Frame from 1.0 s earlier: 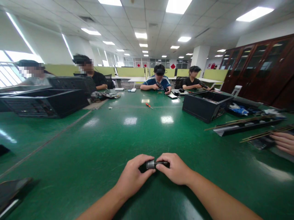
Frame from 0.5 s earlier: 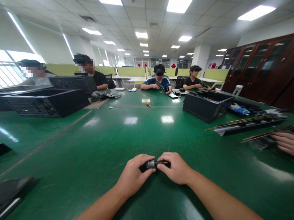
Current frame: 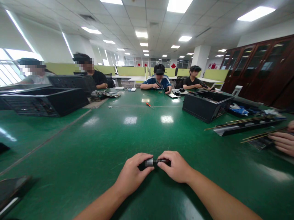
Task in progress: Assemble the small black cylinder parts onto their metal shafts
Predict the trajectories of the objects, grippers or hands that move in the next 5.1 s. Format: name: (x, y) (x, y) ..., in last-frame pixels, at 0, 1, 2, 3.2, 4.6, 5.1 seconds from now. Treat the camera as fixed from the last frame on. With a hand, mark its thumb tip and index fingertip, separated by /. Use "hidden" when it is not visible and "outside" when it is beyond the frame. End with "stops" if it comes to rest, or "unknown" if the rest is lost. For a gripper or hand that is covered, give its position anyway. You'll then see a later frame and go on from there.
black and silver cylinder with shaft: (149, 162) (146, 160) (130, 145) (48, 200) (48, 200) (101, 182)
small metal coil spring: (161, 160) (164, 158) (164, 158) (152, 164) hidden hidden
left hand: (152, 167)/(154, 158) (148, 164)/(150, 155) (134, 145)/(132, 139) (115, 177)/(117, 161) unknown
right hand: (159, 165)/(157, 163) (161, 161)/(160, 161) (161, 161)/(159, 160) (153, 160)/(146, 171) (157, 174)/(150, 171) (159, 173)/(152, 166)

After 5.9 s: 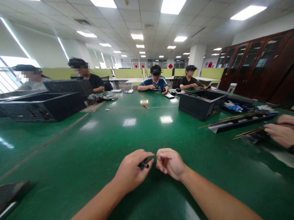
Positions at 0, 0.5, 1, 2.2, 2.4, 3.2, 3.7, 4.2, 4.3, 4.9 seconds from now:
black and silver cylinder with shaft: (143, 164) (145, 167) (146, 167) (140, 163) (139, 163) (145, 163) (145, 160) (145, 159) stops
left hand: (151, 160)/(154, 158) (150, 162)/(155, 161) (148, 165)/(153, 166) (151, 162)/(149, 165) (149, 163)/(150, 163) (146, 169)/(148, 150) (147, 162)/(149, 152) (147, 164)/(147, 150) (147, 164)/(148, 151) (145, 162)/(147, 150)
right hand: (159, 154)/(159, 159) (156, 155)/(156, 161) (154, 158)/(155, 164) (163, 150)/(164, 157) (160, 153)/(159, 156) (153, 164)/(149, 162) (152, 160)/(150, 159) (154, 162)/(152, 159) (154, 162)/(152, 160) (157, 160)/(155, 158)

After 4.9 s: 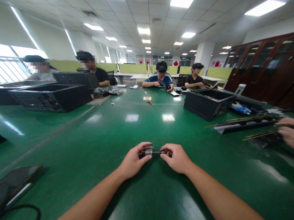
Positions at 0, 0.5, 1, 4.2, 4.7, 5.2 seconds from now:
black and silver cylinder with shaft: (149, 152) (148, 152) (148, 152) (47, 185) hidden hidden
right hand: (162, 156)/(160, 153) (163, 155)/(161, 153) (164, 154)/(162, 152) (164, 143)/(160, 141) (163, 146)/(160, 142) (161, 151)/(158, 144)

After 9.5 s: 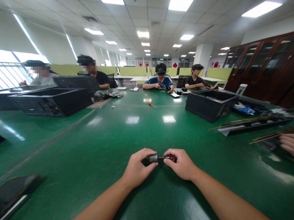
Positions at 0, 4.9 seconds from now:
black and silver cylinder with shaft: (153, 158) (100, 172)
left hand: (156, 163)/(157, 155) (114, 172)/(111, 164)
right hand: (165, 161)/(163, 160) (160, 166)/(155, 161)

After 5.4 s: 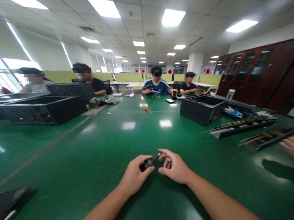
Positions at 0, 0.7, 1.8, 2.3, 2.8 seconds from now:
small metal coil spring: (154, 159) (162, 164) (162, 162) (163, 162) (164, 160)
right hand: (159, 172)/(157, 152) (159, 168)/(156, 165) (160, 166)/(158, 164) (160, 164)/(159, 163) (162, 161)/(161, 162)

